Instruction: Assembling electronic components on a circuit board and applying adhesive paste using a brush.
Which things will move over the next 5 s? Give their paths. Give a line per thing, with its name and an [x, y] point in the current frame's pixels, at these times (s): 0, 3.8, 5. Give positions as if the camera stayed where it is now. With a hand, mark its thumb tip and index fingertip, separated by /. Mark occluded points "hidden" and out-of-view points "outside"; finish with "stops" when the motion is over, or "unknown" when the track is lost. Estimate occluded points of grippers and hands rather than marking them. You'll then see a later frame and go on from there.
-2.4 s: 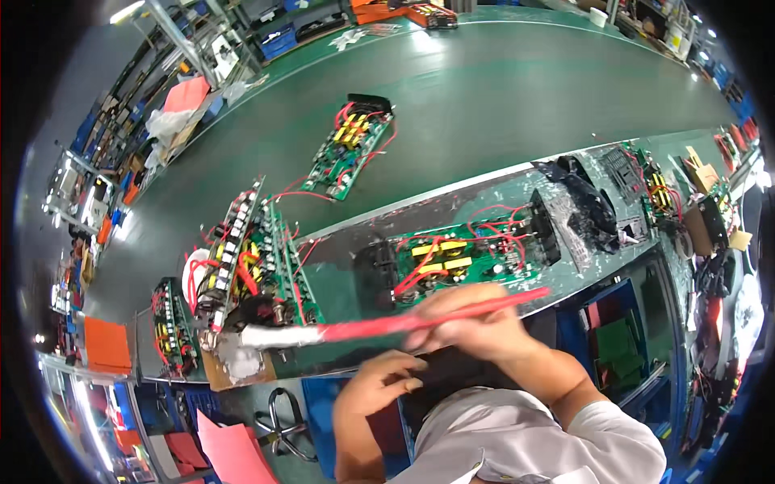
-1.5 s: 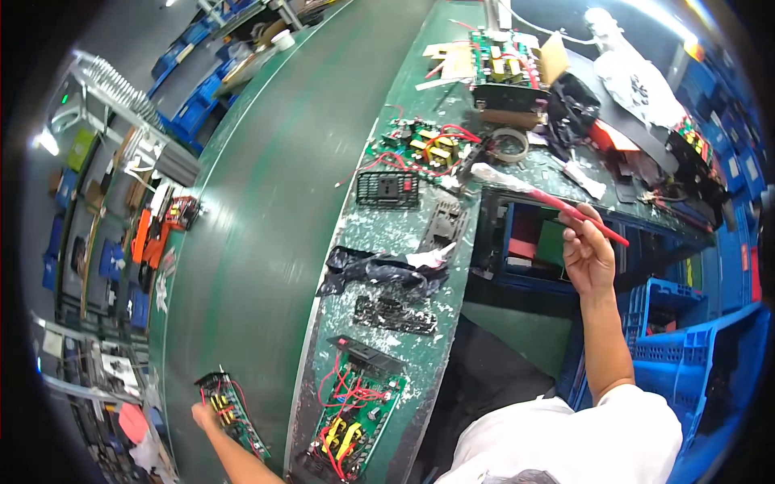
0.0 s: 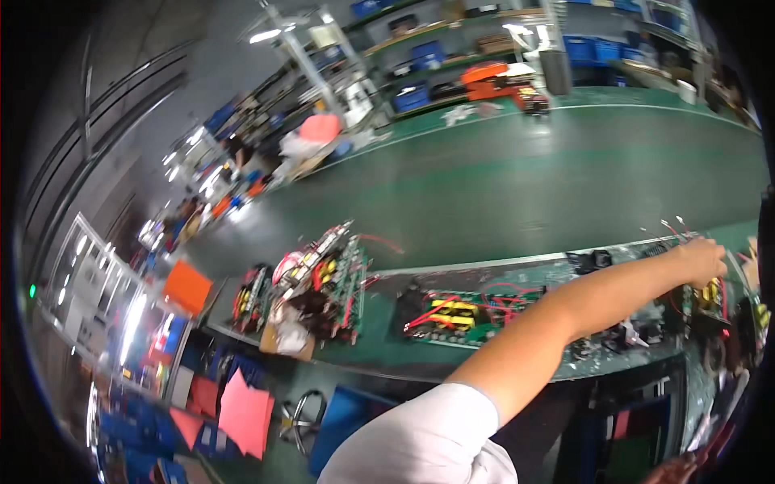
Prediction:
red-handled paste brush: hidden [419, 282] [544, 247]
green circuit board with red wires and a black end plate: [706, 294] [707, 272] [707, 272]
left hand: [709, 283]/[716, 278] [317, 120]/[344, 101] [478, 323]/[495, 294]

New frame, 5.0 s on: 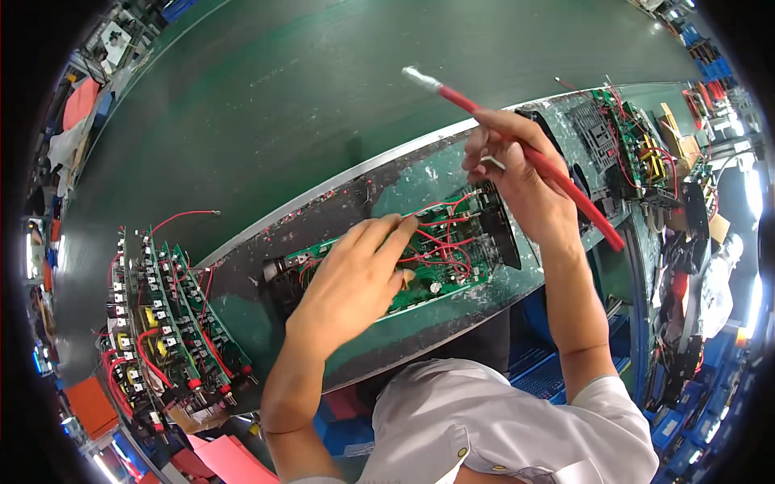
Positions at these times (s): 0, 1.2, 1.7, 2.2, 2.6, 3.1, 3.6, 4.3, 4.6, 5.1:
red-handled paste brush: [521, 148] [495, 92] [453, 76] [454, 84] [458, 86] [463, 91] [460, 95] [433, 89] [428, 103] [447, 102]
left hand: [408, 279]/[414, 225] [431, 298]/[435, 255] [429, 294]/[437, 257] [430, 300]/[437, 264] [430, 299]/[437, 263] [432, 299]/[439, 262] [430, 301]/[435, 268] stops
right hand: [517, 145]/[485, 117] [478, 99]/[482, 107] [432, 114]/[442, 119] [436, 111]/[449, 121] [439, 122]/[451, 128] [434, 133]/[445, 141] [432, 134]/[443, 141] [402, 130]/[413, 137] [392, 155]/[403, 158] [419, 133]/[411, 127]

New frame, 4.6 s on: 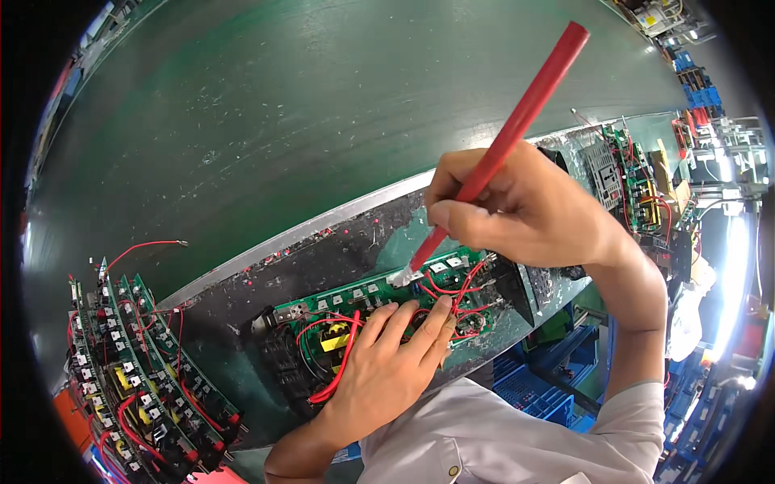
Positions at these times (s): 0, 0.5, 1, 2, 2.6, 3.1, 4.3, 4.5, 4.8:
red-handled paste brush: [496, 154] [538, 173] [460, 141] [438, 139] [418, 142] [384, 139] [397, 154] [388, 155] [467, 135]
right hand: [443, 217]/[449, 216] [495, 205]/[480, 189] [431, 219]/[409, 204] [413, 219]/[395, 209] [386, 219]/[375, 204] [355, 216]/[348, 202] [369, 215]/[364, 201] [363, 223]/[354, 212] [451, 152]/[439, 141]

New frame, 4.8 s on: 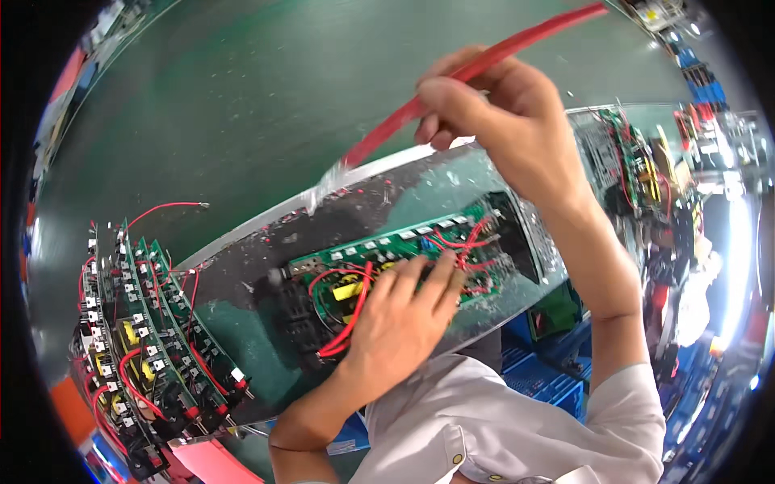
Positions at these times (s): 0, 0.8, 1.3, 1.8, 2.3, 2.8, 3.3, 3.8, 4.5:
red-handled paste brush: [448, 82] [599, 298] [582, 317] [567, 337] [569, 337] [572, 344] [559, 356] [549, 359] [529, 377]
green circuit board with red wires and black end plates: [397, 272] [422, 280] [414, 278] [409, 282] [411, 284] [412, 283] [408, 284] [407, 283] [404, 288]
left hand: [445, 311]/[455, 276] [380, 288]/[377, 254] [362, 301]/[361, 279] [362, 297]/[354, 267] stops
right hand: [435, 93]/[427, 91] [620, 300]/[613, 290] [569, 314]/[568, 302] [535, 325]/[539, 325] [541, 324]/[541, 322] [546, 330]/[553, 332] [529, 340]/[536, 345] [514, 340]/[522, 345] [498, 358]/[502, 364]

